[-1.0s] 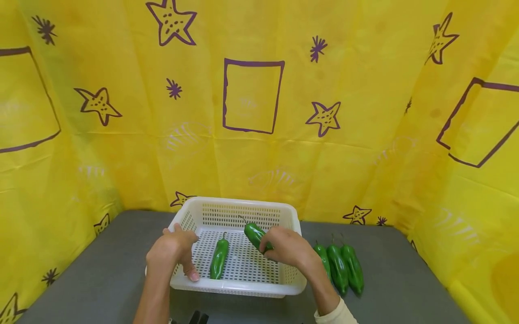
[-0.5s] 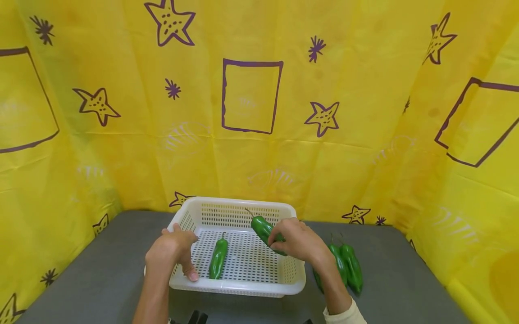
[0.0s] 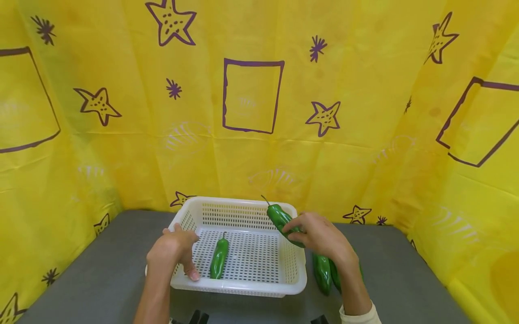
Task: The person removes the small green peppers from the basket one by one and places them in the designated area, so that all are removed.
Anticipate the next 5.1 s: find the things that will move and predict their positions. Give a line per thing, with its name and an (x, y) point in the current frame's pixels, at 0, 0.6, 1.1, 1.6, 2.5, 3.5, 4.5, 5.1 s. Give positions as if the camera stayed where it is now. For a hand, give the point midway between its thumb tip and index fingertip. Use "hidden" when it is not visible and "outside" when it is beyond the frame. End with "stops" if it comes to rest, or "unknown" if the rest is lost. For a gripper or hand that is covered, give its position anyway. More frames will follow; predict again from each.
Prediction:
small green pepper: (285, 224) (309, 221) (337, 235) (363, 254) (370, 269) stops
right hand: (283, 240) (304, 235) (332, 247) (354, 253) (370, 261) (359, 249) (256, 235) (216, 265)

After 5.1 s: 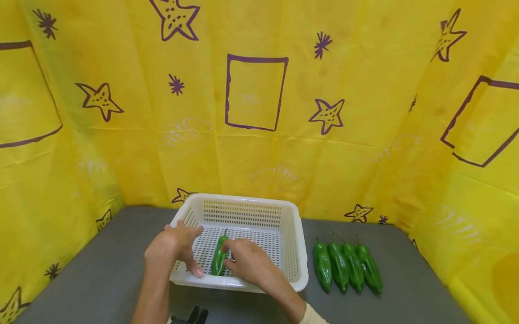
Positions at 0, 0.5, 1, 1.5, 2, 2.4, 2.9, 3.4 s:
small green pepper: (220, 255) (221, 255) (230, 252) (241, 246) (246, 238) (258, 230) (271, 223) (291, 218)
right hand: (218, 263) (210, 272) (220, 272) (237, 268) (249, 250) (260, 241) (274, 235) (295, 231)

